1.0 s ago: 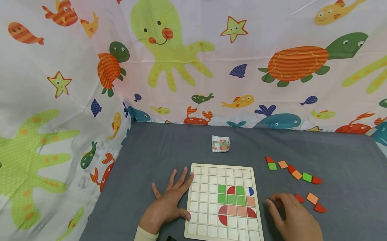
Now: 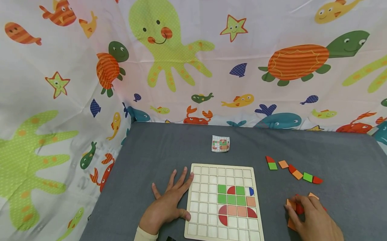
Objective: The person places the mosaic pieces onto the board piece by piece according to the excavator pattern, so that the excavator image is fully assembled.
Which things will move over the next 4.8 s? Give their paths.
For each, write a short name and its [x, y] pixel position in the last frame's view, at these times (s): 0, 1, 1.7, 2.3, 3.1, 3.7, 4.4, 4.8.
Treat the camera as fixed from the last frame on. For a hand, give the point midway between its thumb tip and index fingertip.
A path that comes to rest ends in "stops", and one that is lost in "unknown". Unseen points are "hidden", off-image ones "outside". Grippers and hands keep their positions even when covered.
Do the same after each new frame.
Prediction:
orange square tile: [291, 204] [270, 204] [239, 220] [234, 222] stops
right hand: [289, 202] [268, 203] [237, 220] [232, 225] [233, 226] [233, 224] [273, 210] [290, 213]

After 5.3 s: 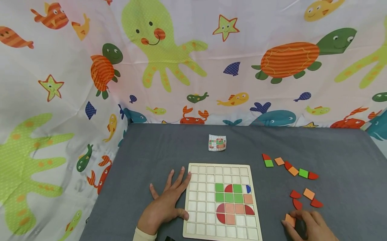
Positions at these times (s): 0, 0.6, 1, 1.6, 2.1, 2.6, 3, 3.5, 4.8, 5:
orange square tile: [290, 220] [290, 220] [287, 217] [255, 218] [244, 221] [242, 222] stops
right hand: [287, 217] [288, 218] [284, 216] [253, 218] [243, 222] [240, 222] [241, 224] [240, 223] [293, 199] [296, 196]

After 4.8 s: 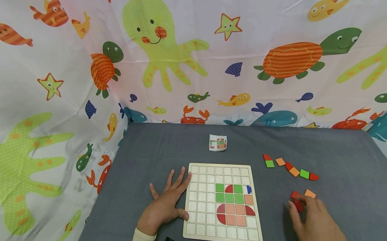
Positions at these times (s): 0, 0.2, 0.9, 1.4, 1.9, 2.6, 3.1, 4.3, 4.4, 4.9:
red quarter-circle tile: [295, 195] [295, 195] [294, 195] [293, 195] [277, 199] [258, 216] [252, 222] stops
right hand: [294, 200] [297, 198] [293, 195] [292, 195] [278, 199] [257, 218] [252, 223] [251, 222] [250, 222] [263, 214]

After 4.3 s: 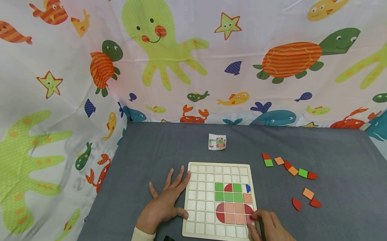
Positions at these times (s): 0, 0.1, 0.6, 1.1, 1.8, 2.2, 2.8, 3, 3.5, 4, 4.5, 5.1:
red quarter-circle tile: [296, 204] [296, 204] [296, 204] [296, 204] [296, 203] [296, 202] [291, 199] [285, 196] [250, 183] [233, 175] [221, 175] [219, 178]
right hand: [250, 221] [249, 221] [261, 213] [291, 203] [297, 204] [294, 202] [287, 200] [281, 197] [251, 183] [235, 176] [224, 175] [219, 178]

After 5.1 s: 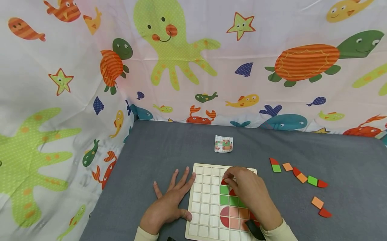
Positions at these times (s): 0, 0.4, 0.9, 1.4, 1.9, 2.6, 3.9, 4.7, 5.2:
orange square tile: [317, 202] [317, 202] [317, 202] [317, 202] [317, 202] hidden [313, 200] [275, 184] [250, 181]
right hand: [225, 181] [225, 181] [225, 182] [225, 182] [239, 182] [297, 188] [311, 201] [273, 184] [249, 181]

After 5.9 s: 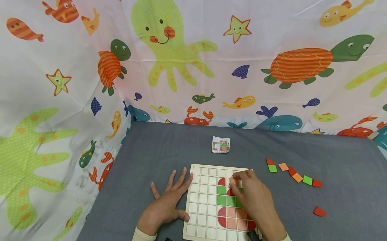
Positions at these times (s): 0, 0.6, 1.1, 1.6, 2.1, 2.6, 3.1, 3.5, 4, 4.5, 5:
red quarter-circle tile: [319, 212] [319, 212] [319, 212] [319, 212] [319, 212] [319, 212] [319, 212] [321, 211] [314, 206] [289, 189] [254, 177]
right hand: [233, 180] [229, 182] [229, 183] [230, 181] [244, 181] [282, 190] [312, 212] [316, 216] [315, 209] [289, 187] [254, 174]

